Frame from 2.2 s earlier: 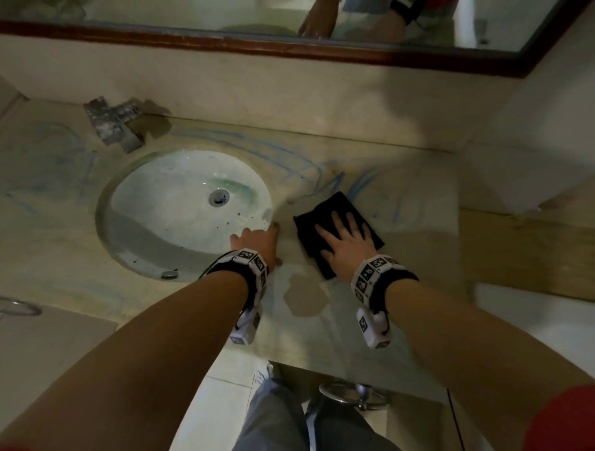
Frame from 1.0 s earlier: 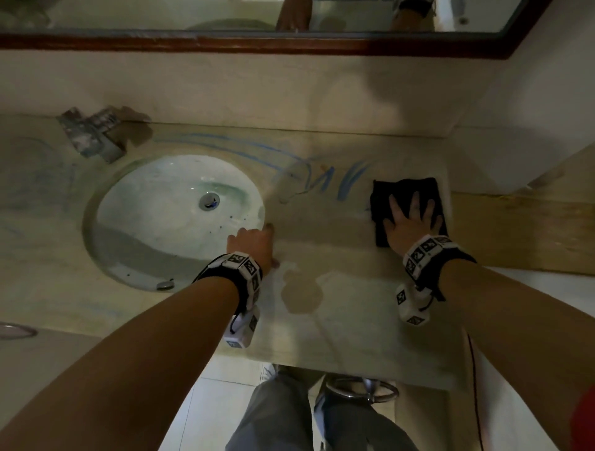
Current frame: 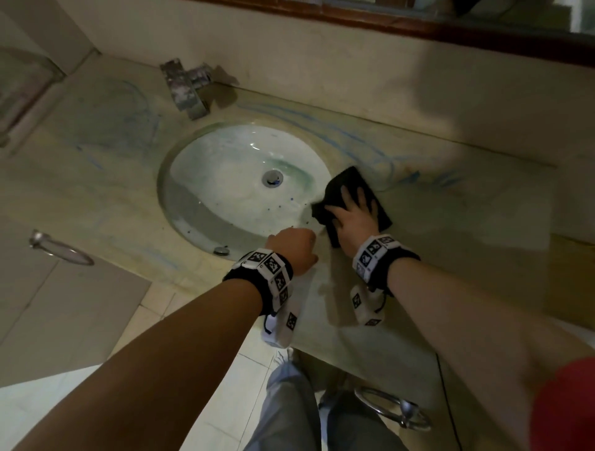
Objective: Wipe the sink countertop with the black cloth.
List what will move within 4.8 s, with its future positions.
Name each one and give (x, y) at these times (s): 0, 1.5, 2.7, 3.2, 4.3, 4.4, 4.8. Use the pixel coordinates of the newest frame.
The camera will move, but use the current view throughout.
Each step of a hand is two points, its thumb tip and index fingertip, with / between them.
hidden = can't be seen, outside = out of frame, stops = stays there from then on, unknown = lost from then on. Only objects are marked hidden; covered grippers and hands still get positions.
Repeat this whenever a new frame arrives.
black cloth: (351, 206) (494, 238) (406, 172) (443, 202) (429, 215) (423, 210) (385, 172)
left hand: (316, 255)/(309, 244) (370, 220)/(355, 200) (371, 221)/(346, 194) (373, 222)/(350, 198) (374, 223)/(348, 194) (371, 221)/(347, 193) (355, 213)/(340, 197)
right hand: (331, 217)/(325, 205) (482, 223)/(490, 218) (383, 178)/(393, 151) (421, 205)/(434, 177) (410, 217)/(428, 201) (404, 211)/(421, 196) (369, 171)/(385, 160)

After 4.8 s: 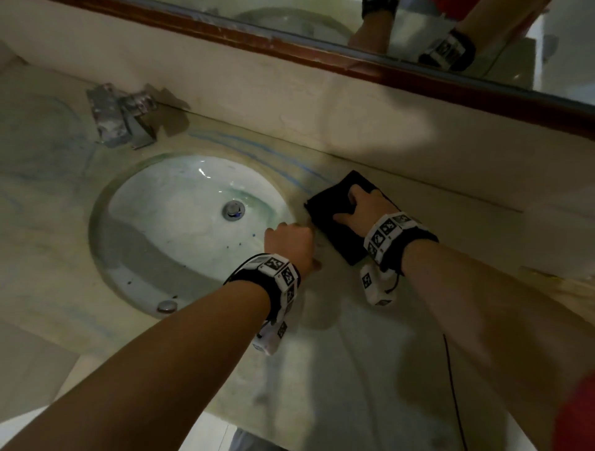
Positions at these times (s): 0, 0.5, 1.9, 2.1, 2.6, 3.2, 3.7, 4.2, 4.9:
black cloth: (351, 216) (342, 205) (375, 253) (376, 251) (356, 221) (349, 220) (351, 230) (348, 223) (328, 197)
left hand: (318, 264)/(302, 244) (319, 264)/(304, 235) (286, 282)/(281, 251) (303, 282)/(298, 247) (305, 276)/(303, 241) (305, 279)/(303, 247) (280, 232)/(278, 216) (250, 197)/(266, 170) (254, 194)/(270, 168)
right hand: (334, 216)/(351, 201) (329, 209)/(346, 195) (345, 261)/(349, 233) (346, 268)/(351, 235) (331, 237)/(332, 210) (328, 240)/(325, 214) (331, 235)/(342, 204) (324, 234)/(336, 201) (305, 207)/(310, 179)

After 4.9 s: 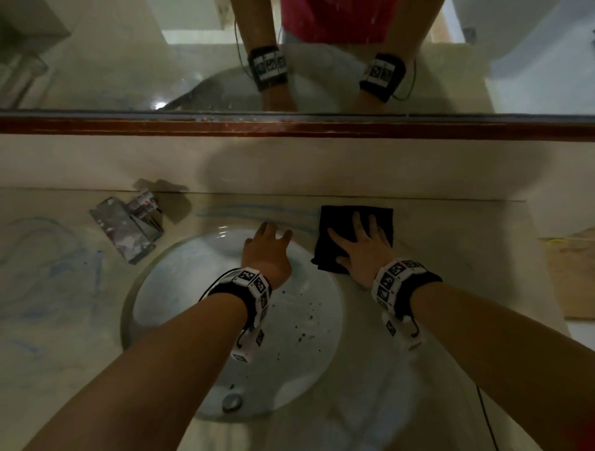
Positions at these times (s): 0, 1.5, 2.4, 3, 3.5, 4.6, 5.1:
black cloth: (354, 239) (344, 245) (290, 216) (274, 215) (323, 239) (251, 216) (204, 215)
left hand: (284, 258)/(288, 227) (238, 258)/(228, 221) (226, 258)/(218, 222) (226, 255)/(219, 221) (229, 257)/(217, 223) (165, 279)/(165, 251) (165, 282)/(164, 249)
right hand: (335, 255)/(330, 226) (323, 258)/(327, 225) (269, 231)/(273, 201) (263, 232)/(259, 202) (309, 254)/(312, 225) (237, 246)/(230, 208) (197, 244)/(181, 211)

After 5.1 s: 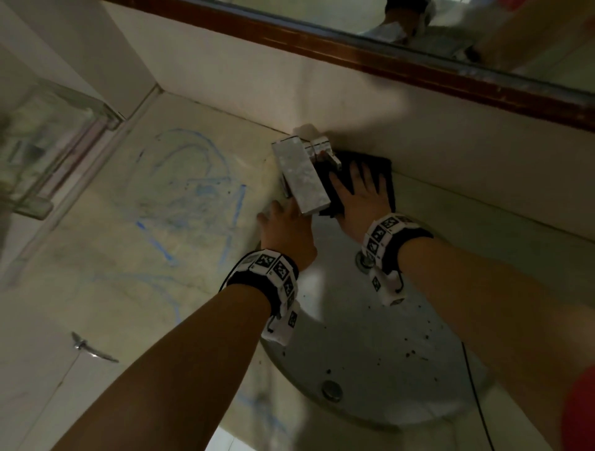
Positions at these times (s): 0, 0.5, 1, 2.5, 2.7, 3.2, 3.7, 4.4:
black cloth: (356, 185) (440, 218) (466, 236) (353, 184) (357, 188) (453, 227) (507, 268) (505, 252)
left hand: (304, 242)/(308, 207) (307, 242)/(308, 208) (305, 237)/(309, 204) (302, 237)/(309, 203) (302, 236)/(309, 203) (304, 236)/(307, 207) (367, 263)/(373, 217) (426, 258)/(445, 222)
right hand: (336, 213)/(333, 172) (416, 238)/(424, 202) (439, 251)/(437, 217) (329, 209)/(321, 174) (339, 211)/(329, 180) (421, 249)/(421, 215) (485, 269)/(481, 242) (473, 262)/(474, 230)

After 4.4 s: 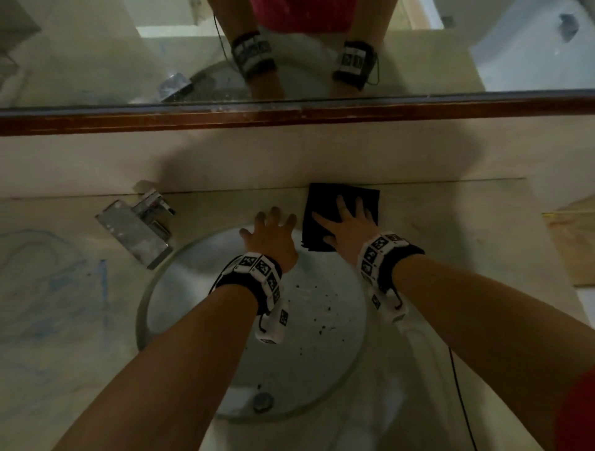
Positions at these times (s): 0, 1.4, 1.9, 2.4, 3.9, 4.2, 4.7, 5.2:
black cloth: (340, 218) (514, 242) (515, 228) (507, 209) (432, 374) (483, 401) (526, 331) (504, 271)
left hand: (289, 249)/(293, 214) (378, 264)/(364, 233) (397, 282)/(380, 240) (394, 281)/(379, 237) (370, 407)/(377, 364) (397, 417)/(392, 373) (406, 381)/(395, 345) (406, 381)/(395, 335)
right hand: (323, 236)/(315, 211) (498, 260)/(490, 232) (489, 240)/(490, 213) (478, 220)/(481, 195) (413, 402)/(404, 356) (457, 424)/(453, 375) (497, 347)/(496, 309) (475, 287)/(477, 255)

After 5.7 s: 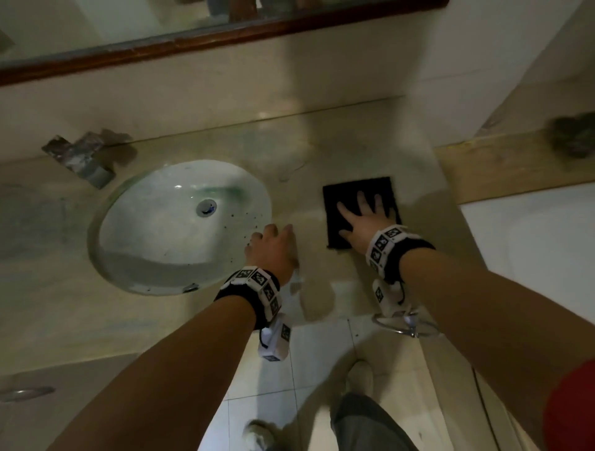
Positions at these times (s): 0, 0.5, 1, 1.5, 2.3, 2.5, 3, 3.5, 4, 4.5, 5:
black cloth: (362, 213) (288, 289) (232, 311) (234, 306) (152, 325) (139, 329) (138, 329) (181, 319) (179, 321) (122, 323) (54, 330)
left hand: (296, 261)/(289, 227) (224, 320)/(228, 287) (191, 344)/(194, 311) (257, 316)/(249, 286) (171, 334)/(162, 305) (157, 336)/(148, 307) (174, 326)/(159, 300) (212, 320)/(206, 292) (201, 329)/(193, 299) (145, 329)/(137, 302) (79, 334)/(71, 309)
right hand: (340, 231)/(340, 204) (264, 311)/(267, 275) (219, 331)/(215, 297) (291, 311)/(290, 279) (236, 325)/(247, 279) (237, 326)/(248, 278) (237, 325)/(247, 277) (237, 324)/(244, 276) (233, 326)/(243, 277) (200, 326)/(199, 282) (156, 339)/(196, 292)

